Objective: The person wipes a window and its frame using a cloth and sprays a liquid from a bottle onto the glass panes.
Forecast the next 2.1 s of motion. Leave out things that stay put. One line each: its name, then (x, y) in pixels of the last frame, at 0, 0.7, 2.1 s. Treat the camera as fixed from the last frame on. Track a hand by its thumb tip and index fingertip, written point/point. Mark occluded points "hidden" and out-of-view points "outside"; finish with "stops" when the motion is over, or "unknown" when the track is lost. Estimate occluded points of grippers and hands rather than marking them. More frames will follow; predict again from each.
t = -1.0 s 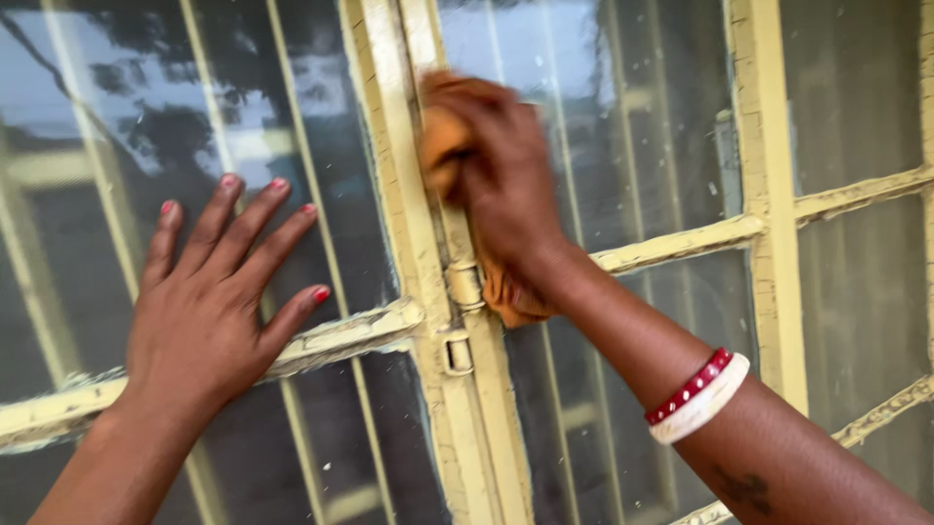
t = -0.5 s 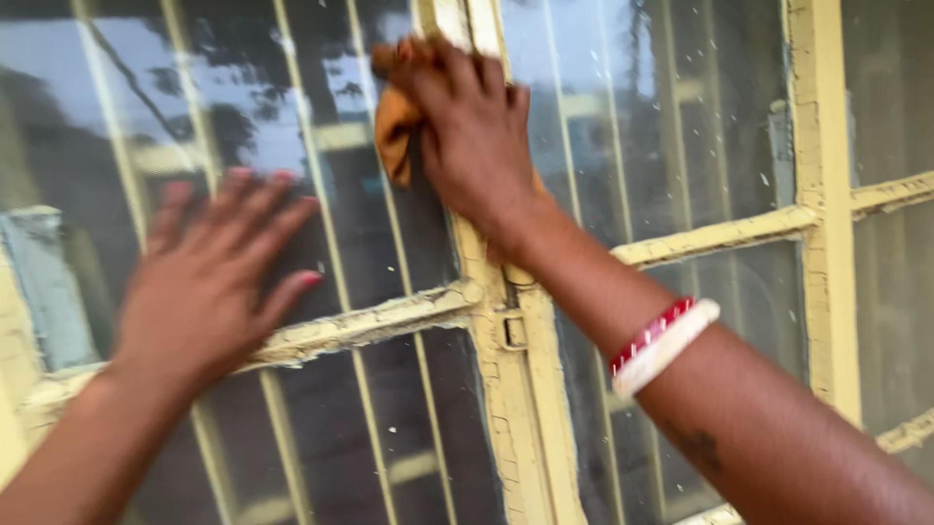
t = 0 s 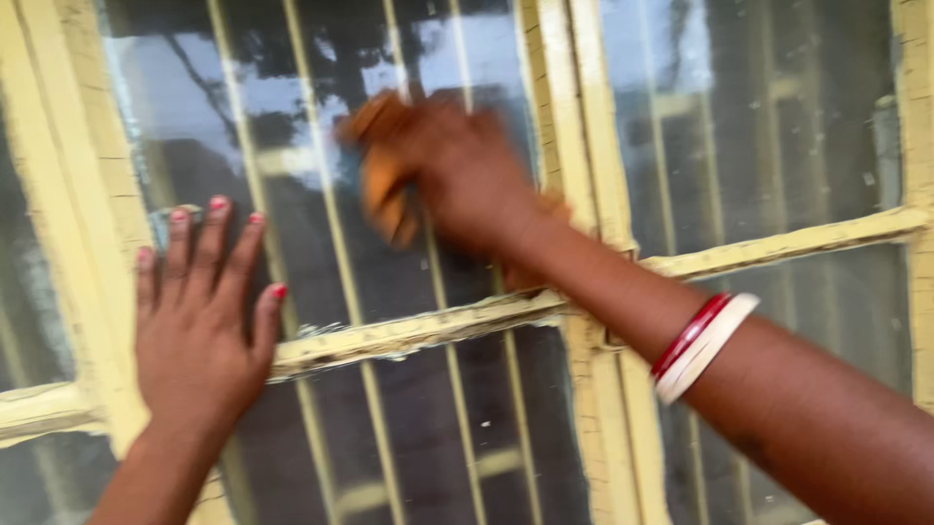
orange cloth: (409, 172) (423, 296) (412, 341)
left hand: (277, 287)/(254, 215) (246, 339)/(248, 270) (194, 394)/(152, 327)
right hand: (406, 191)/(380, 173) (422, 313)/(374, 287) (391, 327)/(364, 279)

